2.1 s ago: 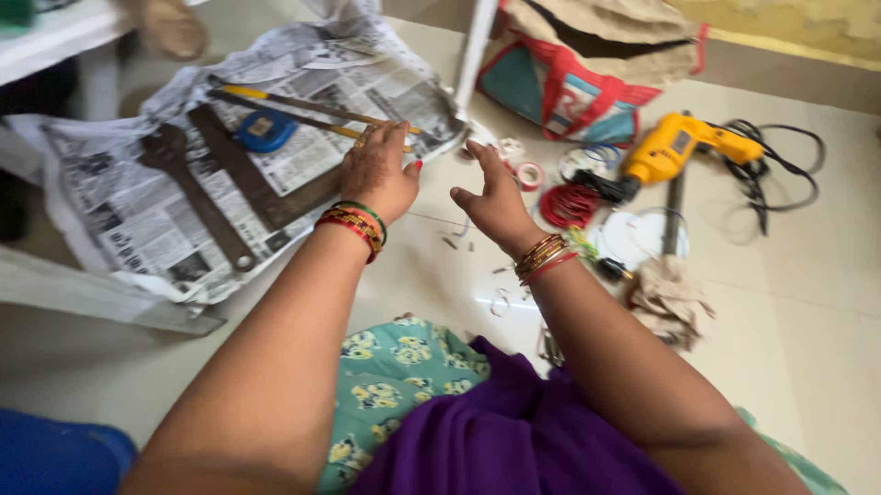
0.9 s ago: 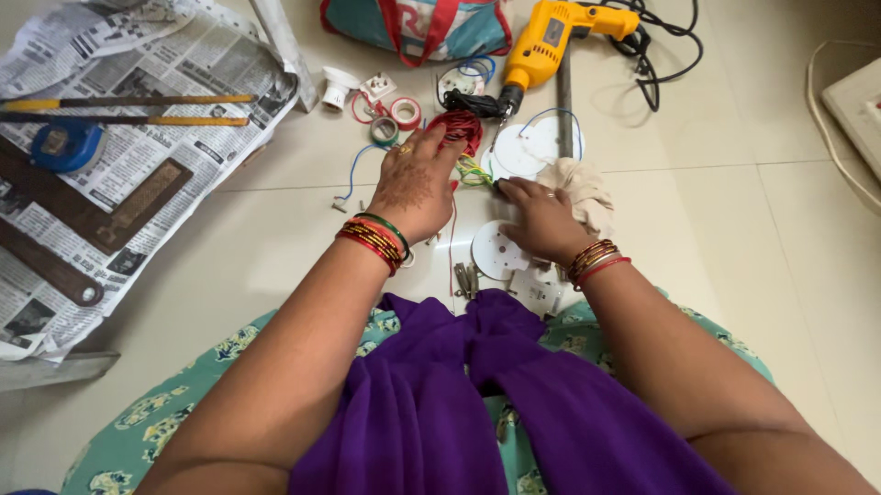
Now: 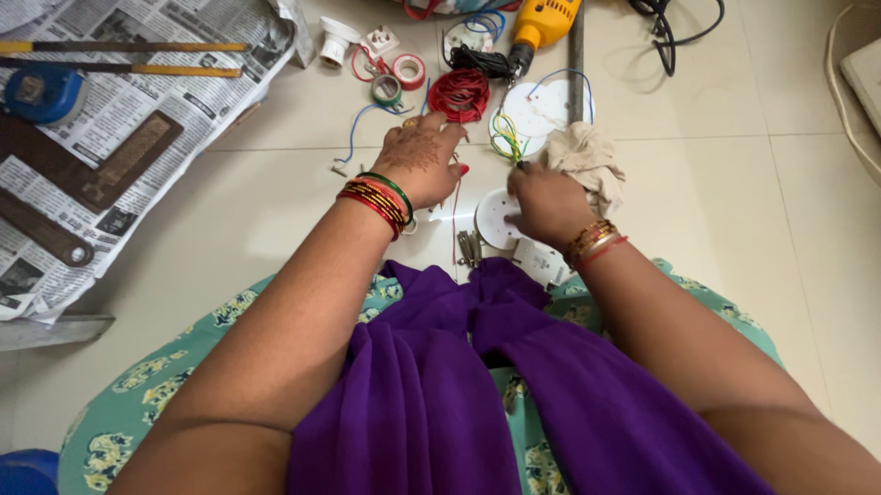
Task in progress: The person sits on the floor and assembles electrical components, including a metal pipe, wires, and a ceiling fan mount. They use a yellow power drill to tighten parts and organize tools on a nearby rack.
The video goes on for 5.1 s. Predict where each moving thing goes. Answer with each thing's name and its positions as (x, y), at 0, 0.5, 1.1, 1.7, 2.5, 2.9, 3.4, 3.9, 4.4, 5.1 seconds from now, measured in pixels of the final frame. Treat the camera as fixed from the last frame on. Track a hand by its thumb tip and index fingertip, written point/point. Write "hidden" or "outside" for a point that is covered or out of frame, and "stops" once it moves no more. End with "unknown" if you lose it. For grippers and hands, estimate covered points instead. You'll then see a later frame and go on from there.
grey metal pipe with flared end: (575, 99) (575, 99) (575, 99) (575, 99) (575, 99) (575, 99) (574, 117) (555, 102) (520, 106) (546, 148)
silver flat-tipped metal rod: hidden hidden hidden hidden hidden hidden hidden (516, 222) (417, 224) hidden
beige cloth rag: (585, 162) (585, 162) (585, 162) (573, 161) (570, 174) (574, 189) (555, 190) (539, 176) (502, 203) (589, 148)
white round plate with holes: (498, 219) (464, 204) (434, 178) (397, 146) (401, 145) (404, 143) (419, 127) (430, 144) stops
grey circuit breaker: (541, 261) (516, 231) (469, 167) stops
cream slotted fan regulator: (534, 211) (518, 192) (499, 152) stops
left hand: (459, 173)/(459, 135) (452, 173)/(449, 133) (451, 177)/(446, 143) (453, 183)/(448, 149) (456, 183)/(453, 148) (462, 178)/(461, 143) (461, 174)/(465, 140) (491, 181)/(488, 153) (496, 176)/(478, 198) (470, 198)/(474, 167)
right hand: (509, 225)/(516, 193) (515, 210)/(532, 166) (490, 254)/(475, 255) (546, 184)/(550, 176) (569, 141)/(569, 134) (583, 157)/(582, 145) (555, 186)/(584, 155) (552, 142)/(537, 146) (488, 197)/(479, 178) (588, 146)/(603, 121)

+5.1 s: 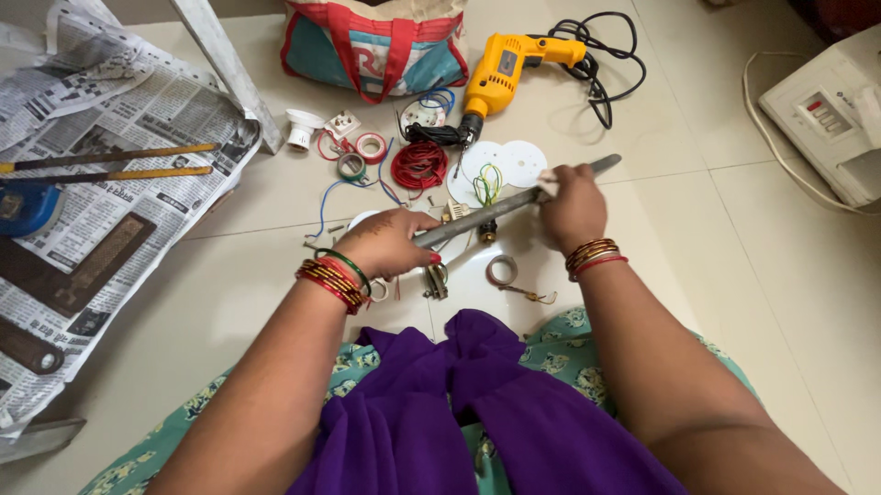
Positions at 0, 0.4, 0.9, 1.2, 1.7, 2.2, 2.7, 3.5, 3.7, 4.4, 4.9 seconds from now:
grey metal pipe with flared end: (502, 208) (449, 160) (523, 191) (523, 200) (509, 208) (540, 192) (571, 199) (634, 182) (685, 177) (568, 195) (536, 206)
silver flat-tipped metal rod: hidden hidden hidden hidden hidden (406, 220) (411, 216) (376, 173) (319, 138) (402, 193) (402, 204)
beige cloth rag: (548, 199) (537, 267) (470, 221) (475, 228) (480, 229) (508, 200) (526, 204) (595, 179) (643, 210) (590, 206) (556, 219)
left hand: (436, 262)/(437, 232) (418, 223)/(409, 190) (440, 254)/(447, 219) (443, 261)/(451, 228) (442, 261)/(447, 238) (417, 236)/(409, 213) (377, 223)/(363, 213) (312, 175)/(283, 167) (247, 162)/(222, 165) (353, 220)/(328, 222) (368, 233)/(343, 237)
right hand: (544, 200)/(553, 176) (539, 247)/(528, 246) (482, 232)/(460, 206) (488, 234)/(477, 220) (489, 239)/(478, 221) (511, 210)/(506, 194) (536, 211)/(522, 198) (604, 184)/(592, 167) (653, 175)/(652, 153) (527, 208)/(509, 202) (496, 227)/(482, 225)

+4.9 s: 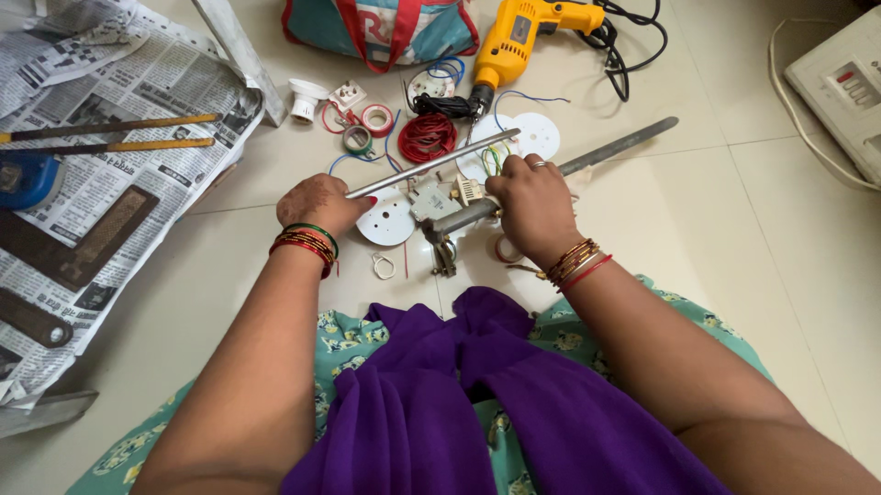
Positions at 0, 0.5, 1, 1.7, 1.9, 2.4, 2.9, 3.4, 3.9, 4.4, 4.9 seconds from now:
grey metal pipe with flared end: (553, 175) (540, 179) (538, 180) (536, 175) (513, 178) (544, 168) (518, 179) (502, 176) (484, 172) (426, 158) (440, 175)
silver flat-tipped metal rod: (410, 172) (414, 175) (419, 177) (401, 191) stops
beige cloth rag: (571, 190) (566, 182) (562, 184) (459, 196) (546, 192) (455, 205) (517, 183) (547, 180) (552, 184) (567, 149) (453, 195)
left hand: (373, 204)/(347, 208) (358, 213)/(353, 203) (371, 201)/(365, 188) (461, 201)/(470, 181) (435, 196)/(436, 185) (452, 166)/(440, 154) (449, 195)/(438, 179) (431, 194)/(432, 172) (391, 167)/(399, 162) (387, 170)/(386, 158) (407, 175)/(414, 163)
right hand: (508, 198)/(493, 196) (507, 204)/(490, 200) (504, 206)/(489, 203) (458, 212)/(444, 165) (543, 205)/(532, 164) (492, 209)/(479, 143) (513, 188)/(512, 166) (534, 182)/(548, 165) (544, 186)/(553, 166) (563, 143)/(579, 130) (480, 203)/(449, 156)

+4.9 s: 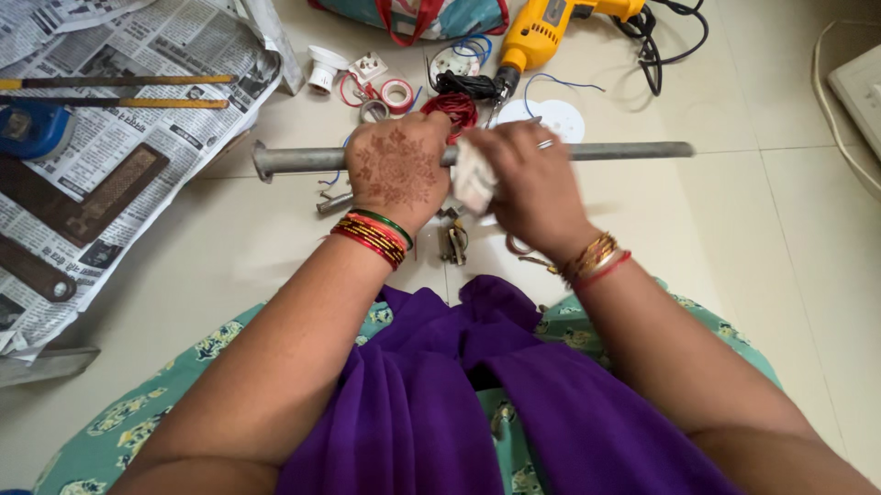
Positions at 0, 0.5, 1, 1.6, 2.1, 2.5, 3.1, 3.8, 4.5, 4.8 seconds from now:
grey metal pipe with flared end: (461, 155) (440, 132) (579, 132) (602, 137) (530, 125) (517, 114) (472, 88) (479, 113) (439, 136) (431, 141)
beige cloth rag: (474, 176) (603, 112) (563, 148) (500, 182) (655, 128) (691, 100) (522, 203) (550, 250) stops
left hand: (428, 153)/(436, 141) (404, 133)/(411, 120) (448, 158)/(441, 139) (464, 181)/(461, 177) (378, 130)/(375, 128) (388, 139)/(383, 131) (438, 144)/(409, 170) (417, 174)/(396, 165) (385, 183)/(366, 175) (369, 182)/(363, 168)
right hand: (499, 187)/(472, 137) (579, 136)/(624, 77) (543, 145)/(576, 125) (535, 172)/(515, 148) (654, 128)/(673, 117) (694, 97)/(721, 84) (528, 215)/(537, 178) (496, 210)/(492, 187) (498, 213)/(496, 195) (499, 212)/(496, 195)

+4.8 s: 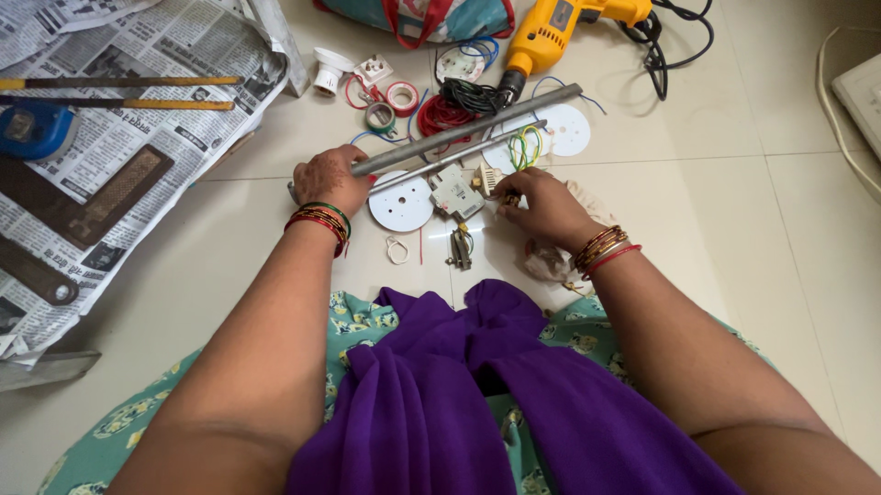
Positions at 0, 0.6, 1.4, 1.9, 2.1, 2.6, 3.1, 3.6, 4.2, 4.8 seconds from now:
grey metal pipe with flared end: (440, 139) (445, 141) (452, 150) (457, 156) stops
silver flat-tipped metal rod: (435, 164) (435, 164) (435, 164) (435, 164) (435, 164) (448, 171) (478, 156) (474, 158) (553, 152) (581, 144)
beige cloth rag: (553, 250) (553, 250) (553, 250) (551, 245) (548, 246) (551, 247) (547, 248) (555, 207) (581, 133) (587, 130)
left hand: (372, 179)/(365, 165) (356, 181)/(348, 160) (367, 177)/(359, 176) (379, 202)/(377, 182) (381, 204)/(380, 186) (407, 207)/(395, 184) (430, 183)/(404, 194) (431, 159)/(415, 193) (458, 185)/(432, 175) (471, 163)/(452, 168)
right hand: (503, 211)/(499, 194) (503, 213)/(499, 195) (507, 211)/(504, 197) (544, 231)/(552, 205) (553, 229)/(556, 201) (553, 227)/(552, 199) (548, 223)/(552, 201) (567, 166)/(572, 155) (601, 149)/(591, 133) (609, 132)/(602, 124)

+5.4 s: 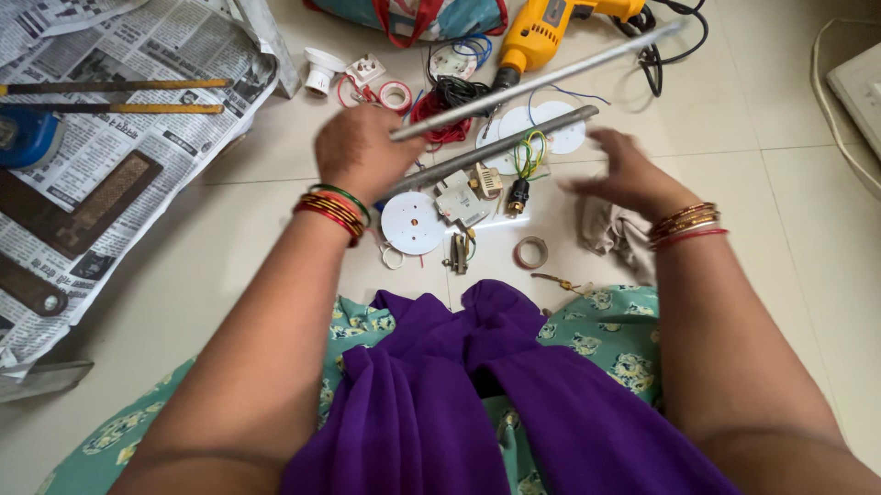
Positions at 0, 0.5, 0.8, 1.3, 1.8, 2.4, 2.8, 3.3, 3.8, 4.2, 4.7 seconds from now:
grey metal pipe with flared end: (457, 164) (457, 164) (457, 164) (451, 164) (447, 164) (426, 83) (418, 61) (402, 58) (426, 57) (440, 62) (452, 75)
silver flat-tipped metal rod: (516, 91) (594, 111) (585, 101) (580, 86) (590, 85) (577, 75) (583, 227) (598, 230) (675, 215) (698, 258) (698, 282)
left hand: (425, 140)/(409, 140) (485, 164)/(469, 188) (486, 144)/(495, 168) (382, 200)/(387, 181) (395, 190)/(395, 175) (414, 96)/(440, 105) (408, 73)/(439, 80) (398, 66)/(427, 56) (450, 103)/(465, 71) (475, 112)/(483, 84) (492, 123)/(494, 88)
right hand: (554, 184)/(582, 126) (570, 107)/(557, 118) (550, 114)/(544, 120) (582, 98)/(562, 140) (591, 99)/(566, 137) (580, 100)/(567, 156) (549, 229)/(584, 254) (570, 243)/(603, 260) (672, 235)/(695, 253) (742, 267)/(754, 296) (736, 307)/(749, 335)

